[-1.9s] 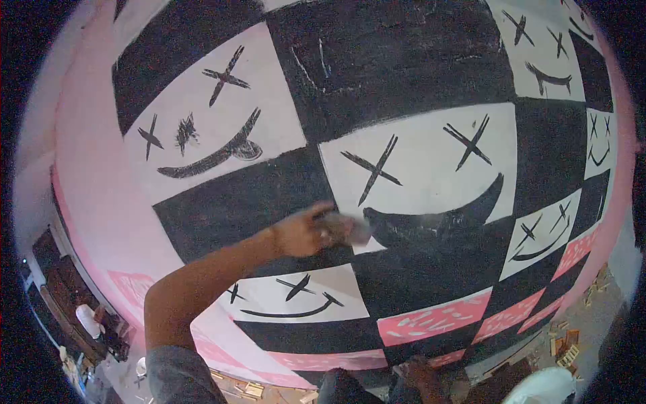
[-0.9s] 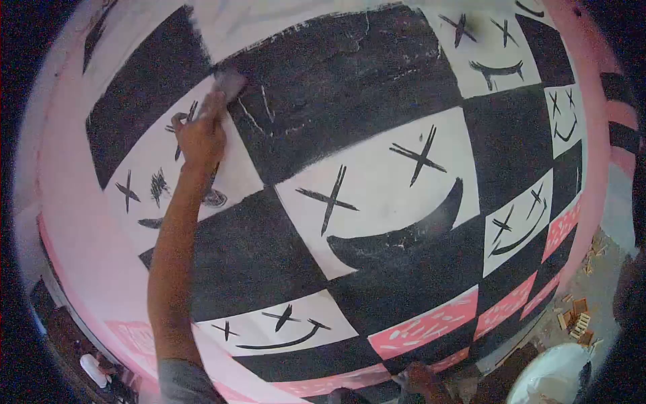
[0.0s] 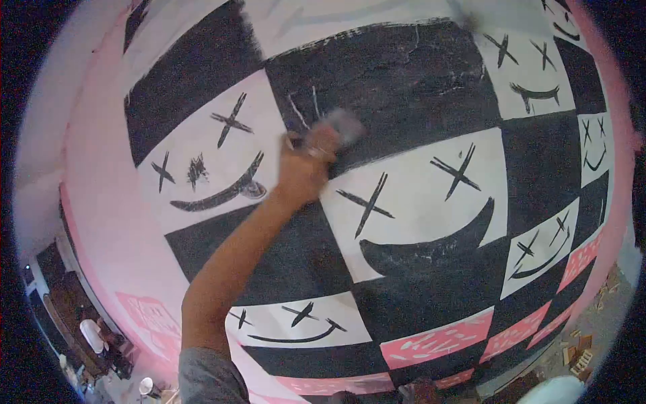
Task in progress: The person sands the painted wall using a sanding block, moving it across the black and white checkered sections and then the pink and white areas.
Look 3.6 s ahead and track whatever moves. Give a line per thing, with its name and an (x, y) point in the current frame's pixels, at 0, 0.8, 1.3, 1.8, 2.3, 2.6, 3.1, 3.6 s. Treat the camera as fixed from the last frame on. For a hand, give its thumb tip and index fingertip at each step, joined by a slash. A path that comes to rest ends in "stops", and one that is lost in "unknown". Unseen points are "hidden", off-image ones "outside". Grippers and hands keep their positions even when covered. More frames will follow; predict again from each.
gray folded sandpaper: (342, 129) (295, 179) (168, 197) (317, 183) (173, 169) (217, 149) (244, 148) (155, 172)
left hand: (320, 163)/(336, 135) (287, 212)/(292, 192) (178, 221)/(172, 204) (296, 206)/(310, 188) (188, 188)/(184, 185) (205, 181)/(209, 158) (220, 178)/(227, 156) (167, 184)/(165, 182)

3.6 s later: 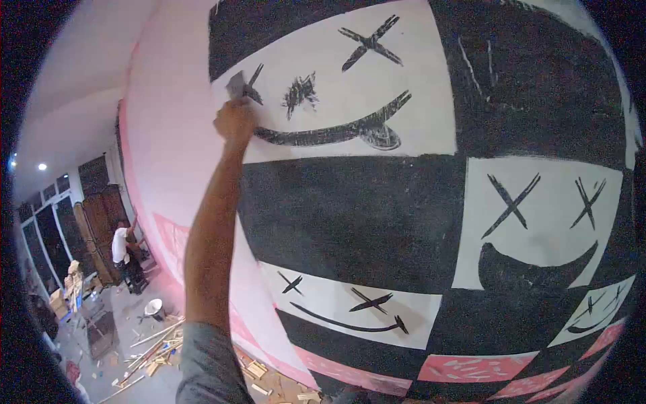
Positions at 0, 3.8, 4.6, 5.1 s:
gray folded sandpaper: (237, 87) hidden (392, 376) (398, 388)

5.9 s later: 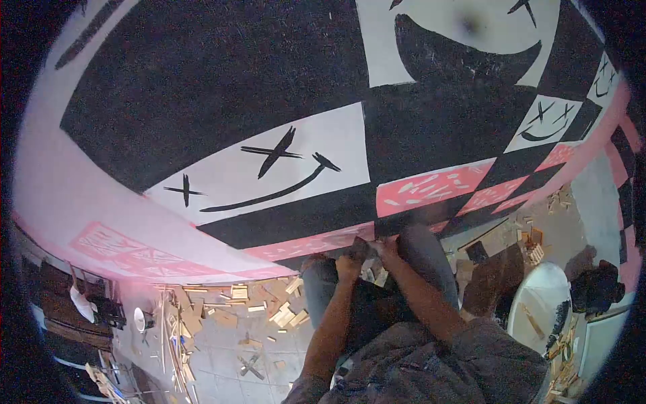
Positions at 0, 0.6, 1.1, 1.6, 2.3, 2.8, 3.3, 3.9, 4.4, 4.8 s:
gray folded sandpaper: (363, 248) (364, 250) (366, 244) (401, 230) (458, 66) (405, 80) (435, 91) (523, 75) (424, 49) (443, 67)
left hand: (361, 256)/(354, 249) (363, 252)/(354, 242) (359, 256)/(351, 245) (362, 249)/(370, 248) (368, 251)/(368, 247) (374, 256)/(372, 249) (373, 253)/(372, 247) (373, 255)/(372, 250) (371, 255)/(366, 247) (369, 253)/(366, 247)
right hand: (363, 242)/(365, 230) (360, 245)/(363, 229) (360, 248)/(363, 231) (398, 226)/(402, 213) (469, 79)/(474, 62) (423, 85)/(419, 71) (450, 95)/(452, 82) (503, 70)/(503, 55) (450, 71)/(449, 43) (465, 83)/(454, 61)

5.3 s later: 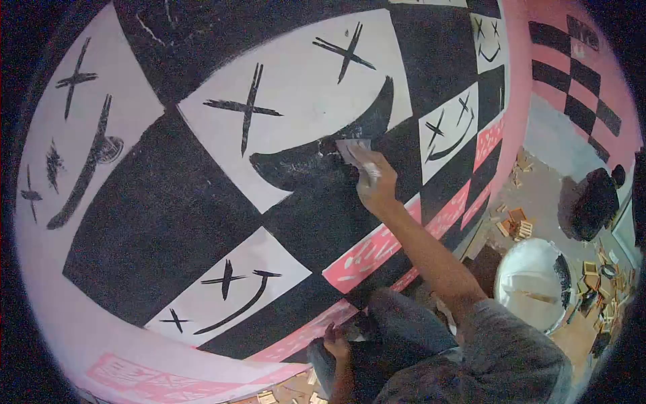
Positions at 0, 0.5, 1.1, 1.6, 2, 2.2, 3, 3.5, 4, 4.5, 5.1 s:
gray folded sandpaper: (353, 154) (408, 212) (395, 290) (423, 276) (412, 253) (411, 239) (409, 42) (448, 64) (420, 4) outside (376, 18)
left hand: (337, 328)/(333, 323) (345, 325)/(340, 317) (387, 299)/(383, 291) (422, 287)/(417, 282) (411, 270)/(405, 261) (404, 254)/(400, 250) (243, 245)/(224, 229) (254, 241)/(229, 226) (249, 244)/(230, 228) (243, 263)/(238, 247) (165, 79)/(170, 55)
right hand: (364, 167)/(359, 148) (416, 210)/(411, 205) (399, 286)/(401, 286) (430, 268)/(428, 272) (417, 251)/(409, 247) (413, 235)/(408, 227) (409, 57)/(422, 36) (457, 62)/(452, 59) (429, 0)/(423, 2) outside (370, 32)/(373, 11)

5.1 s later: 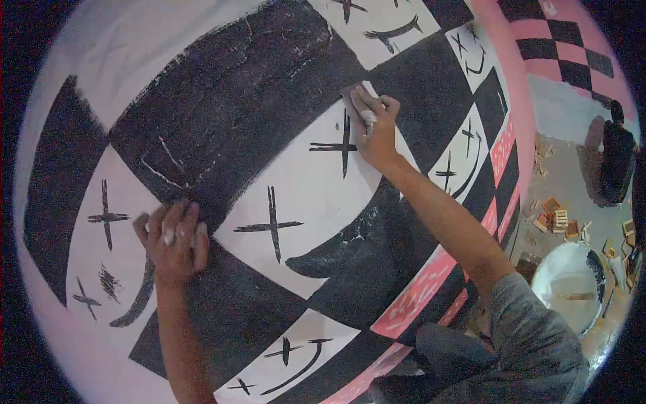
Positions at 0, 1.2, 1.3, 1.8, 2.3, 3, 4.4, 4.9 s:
gray folded sandpaper: (358, 100) (366, 89) (361, 116) (368, 85) (353, 142) (410, 146) (469, 296) (475, 289)
left hand: (195, 226)/(191, 207) (195, 203)/(184, 184) (195, 203)/(184, 184) (196, 202)/(185, 183) (196, 203)/(186, 184) (195, 199)/(187, 183) (466, 298)/(465, 297) (469, 292)/(472, 291)
right hand: (357, 116)/(353, 95) (374, 115)/(361, 108) (374, 124)/(355, 113) (376, 113)/(356, 102) (369, 144)/(349, 136) (422, 139)/(411, 138) (482, 297)/(479, 295) (486, 287)/(482, 287)

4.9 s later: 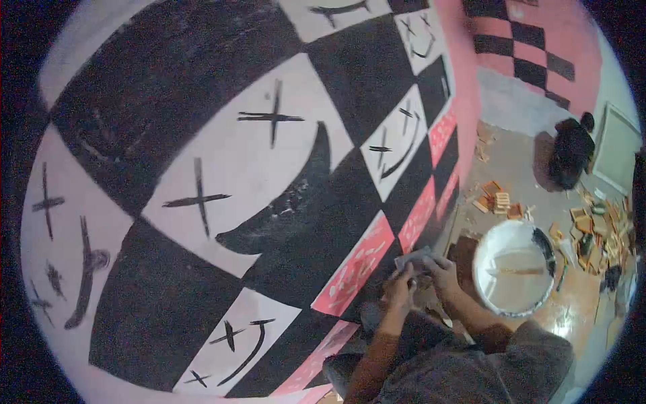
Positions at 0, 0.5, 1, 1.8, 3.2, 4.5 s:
gray folded sandpaper: (415, 263) (414, 264) (408, 262) (401, 264) (369, 292) (378, 290)
left hand: (408, 266)/(411, 265) (409, 278)/(414, 269) (407, 270)/(409, 265) (398, 270)/(403, 271) (362, 295)/(358, 290) (380, 288)/(378, 284)
right hand: (427, 260)/(422, 261) (416, 260)/(416, 253) (422, 242)/(422, 238) (411, 263)/(411, 249) (368, 297)/(367, 276) (389, 304)/(385, 286)

